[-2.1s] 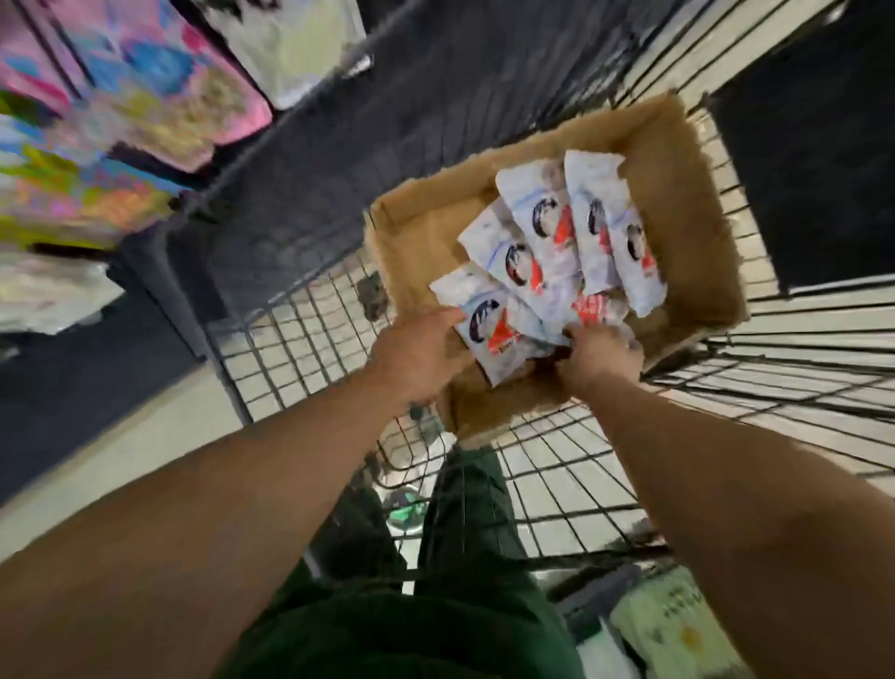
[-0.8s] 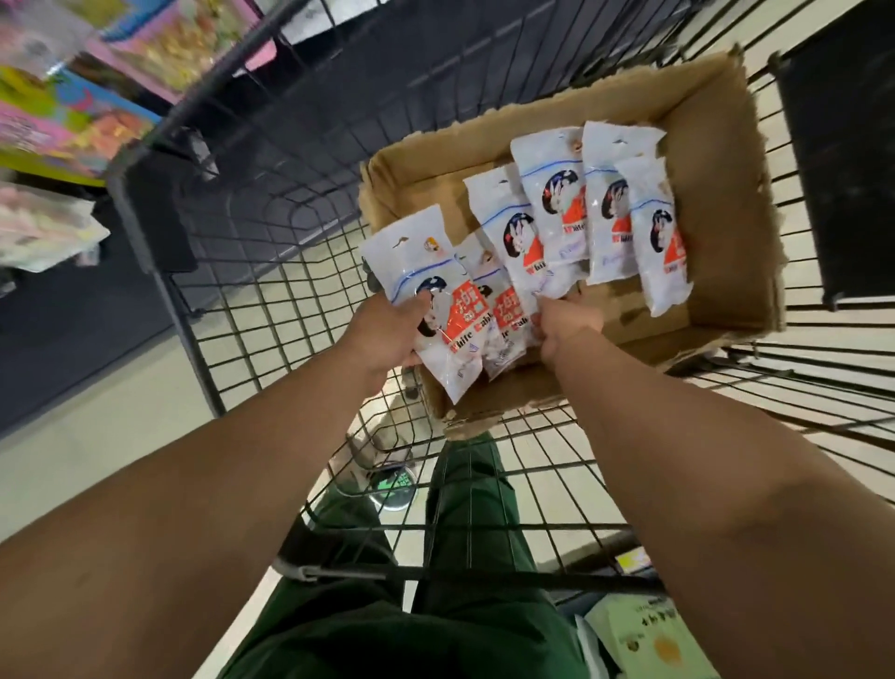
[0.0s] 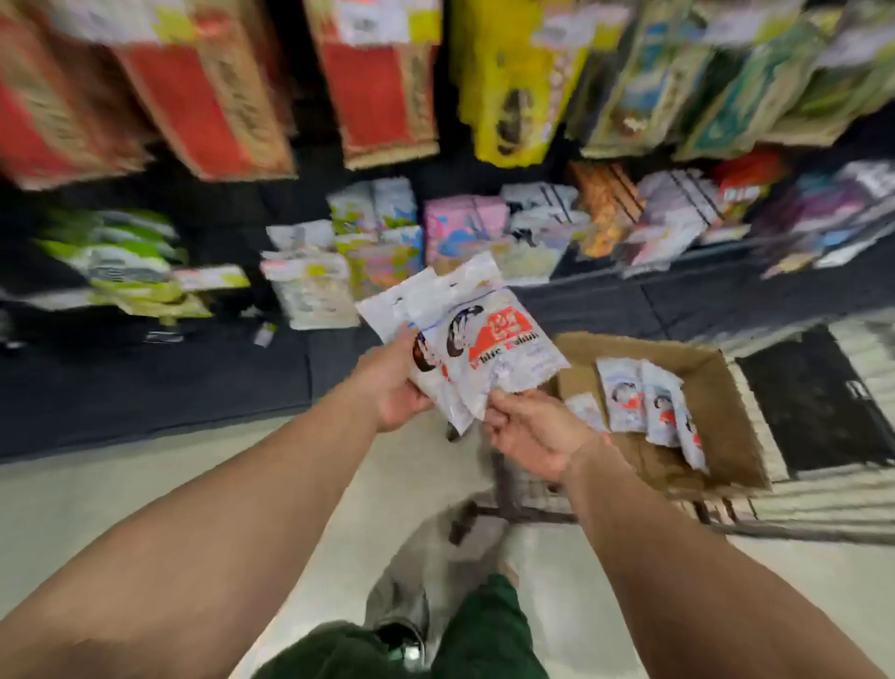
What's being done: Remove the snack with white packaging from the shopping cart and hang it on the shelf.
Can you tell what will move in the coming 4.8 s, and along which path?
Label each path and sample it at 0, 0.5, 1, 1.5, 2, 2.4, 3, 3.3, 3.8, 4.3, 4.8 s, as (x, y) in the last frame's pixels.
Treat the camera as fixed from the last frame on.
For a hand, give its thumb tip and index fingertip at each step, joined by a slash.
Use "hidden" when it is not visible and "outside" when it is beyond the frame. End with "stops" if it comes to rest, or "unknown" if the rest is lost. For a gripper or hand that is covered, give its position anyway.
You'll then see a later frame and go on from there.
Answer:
white White Rabbit candy bag: (417, 347) outside outside outside outside outside outside outside outside outside outside
white White Rabbit candy bag: (489, 333) outside outside outside outside outside outside outside outside outside hidden
left hand: (425, 319)/(441, 335) outside outside outside outside outside outside outside outside outside outside
right hand: (483, 398)/(487, 384) outside outside outside outside outside outside outside outside outside outside

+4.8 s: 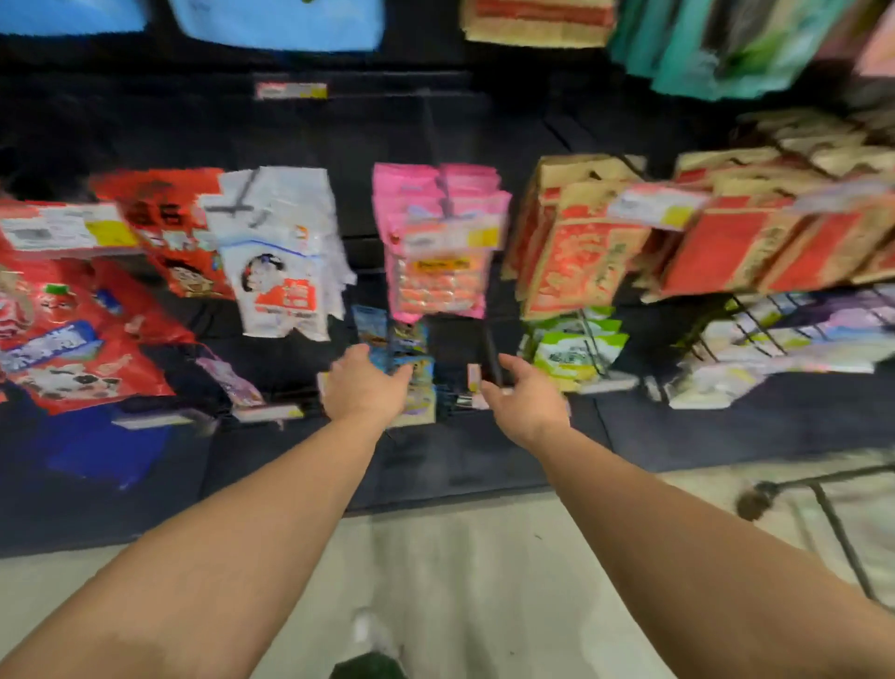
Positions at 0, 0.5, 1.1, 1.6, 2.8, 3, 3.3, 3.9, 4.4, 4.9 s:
left hand: (408, 361)/(364, 347) outside outside outside outside outside outside outside outside outside
right hand: (479, 376)/(499, 353) outside outside outside outside outside outside outside outside outside

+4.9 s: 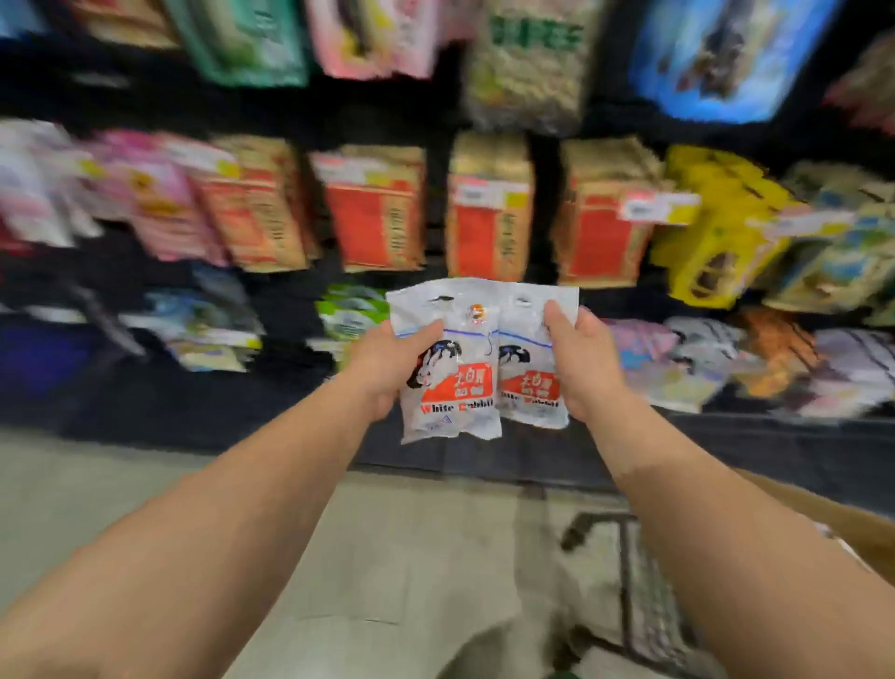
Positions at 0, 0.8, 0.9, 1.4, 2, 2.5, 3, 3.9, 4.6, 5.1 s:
white White Rabbit candy bag: (533, 356) (39, 247) (19, 229) outside outside (4, 194) outside outside hidden hidden
white White Rabbit candy bag: (450, 360) outside outside outside outside outside outside outside (12, 193) hidden
left hand: (447, 326)/(446, 326) outside outside outside outside outside outside outside (37, 242)/(5, 237) (301, 375)/(325, 326)
right hand: (544, 304)/(534, 317) (4, 195)/outside outside outside outside outside/(15, 150) outside/(2, 170) (14, 155)/(11, 166) (61, 251)/(104, 234) (321, 366)/(369, 342)

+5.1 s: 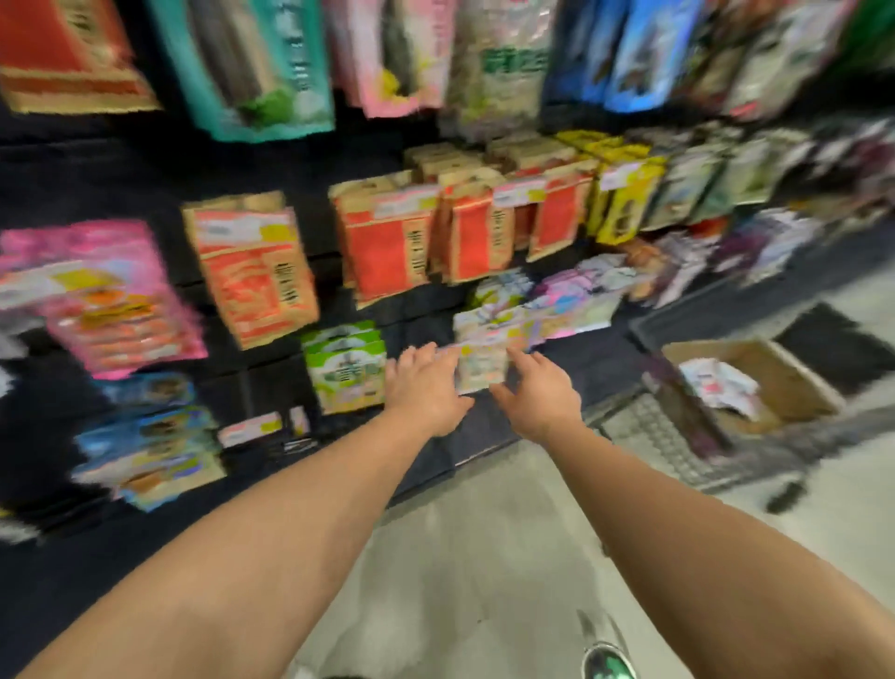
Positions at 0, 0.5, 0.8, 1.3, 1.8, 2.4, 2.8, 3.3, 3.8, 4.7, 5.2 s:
white White Rabbit candy bag: (703, 381) (703, 381) (703, 381) (703, 381) (703, 381) (703, 381) (706, 380) (731, 370) (713, 318) (309, 437) (37, 412)
white White Rabbit candy bag: (736, 388) (736, 388) (736, 388) (736, 388) (738, 386) (729, 390) (702, 399) (710, 384) (680, 337) (260, 517) outside
left hand: (474, 395)/(456, 348) (690, 376)/(683, 335) (720, 338)/(715, 311) (723, 347)/(705, 329) (741, 377)/(717, 368) (746, 379)/(707, 376) (719, 390)/(703, 391) (729, 372)/(709, 375) (706, 324)/(693, 324) (271, 488)/(247, 496) outside
right hand: (491, 378)/(509, 343) (701, 371)/(723, 351) (747, 347)/(769, 333) (752, 364)/(759, 357) (744, 389)/(750, 390) (741, 401)/(741, 399) (718, 384)/(727, 389) (735, 384)/(730, 378) (712, 326)/(693, 322) (253, 387)/(247, 402) outside

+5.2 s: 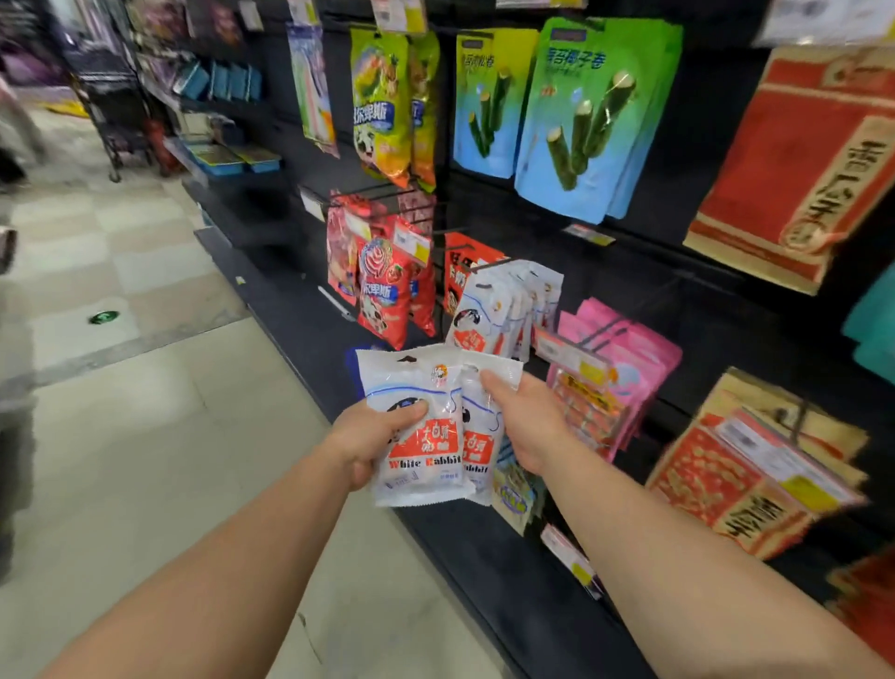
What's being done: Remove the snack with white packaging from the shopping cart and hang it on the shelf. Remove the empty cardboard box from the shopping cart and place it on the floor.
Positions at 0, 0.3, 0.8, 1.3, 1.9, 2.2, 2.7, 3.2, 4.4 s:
white White Rabbit candy bag: (484, 424) (464, 352) (475, 335) (493, 327) (490, 269) (490, 269) hidden hidden hidden
white White Rabbit candy bag: (417, 426) (409, 364) (417, 350) (420, 357) (474, 347) (487, 352) (498, 344) (503, 341) (496, 306)
left hand: (430, 409)/(426, 405) (414, 342)/(412, 341) (414, 325)/(418, 324) (418, 330)/(421, 329) (464, 322)/(469, 320) (475, 324)/(480, 324) (473, 282)/(474, 283) (479, 274)/(482, 283) outside/(708, 629)
right hand: (481, 376)/(474, 372) (471, 314)/(470, 318) (489, 288)/(509, 301) (513, 283)/(524, 296) (482, 299)/(480, 307) (497, 305)/(494, 316) (498, 295)/(501, 300) (508, 293)/(501, 312) outside

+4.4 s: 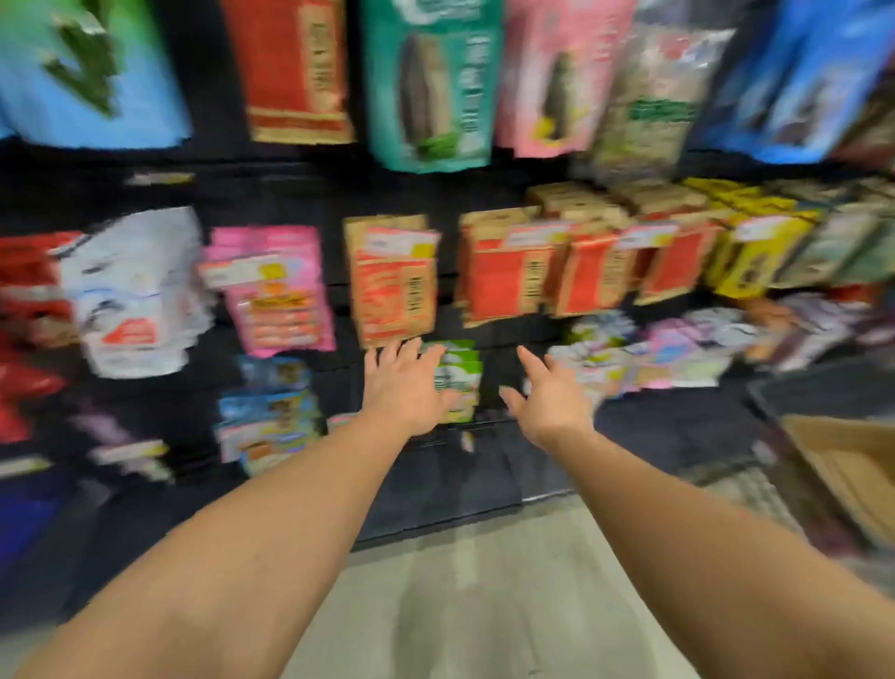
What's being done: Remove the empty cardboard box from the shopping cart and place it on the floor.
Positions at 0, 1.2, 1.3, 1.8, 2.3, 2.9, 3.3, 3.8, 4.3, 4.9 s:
open brown cardboard box: (846, 476) (846, 476) (846, 476) (876, 494) (861, 509) outside (866, 400) (476, 586) outside hidden
left hand: (460, 391)/(440, 344) outside/(886, 392) outside/(873, 394) (881, 481)/(818, 456) (863, 494)/(813, 480) outside/(879, 419) outside/(803, 419) outside unknown
right hand: (503, 384)/(521, 345) outside outside outside outside outside outside (639, 489)/(623, 458) (120, 574)/(130, 531) outside

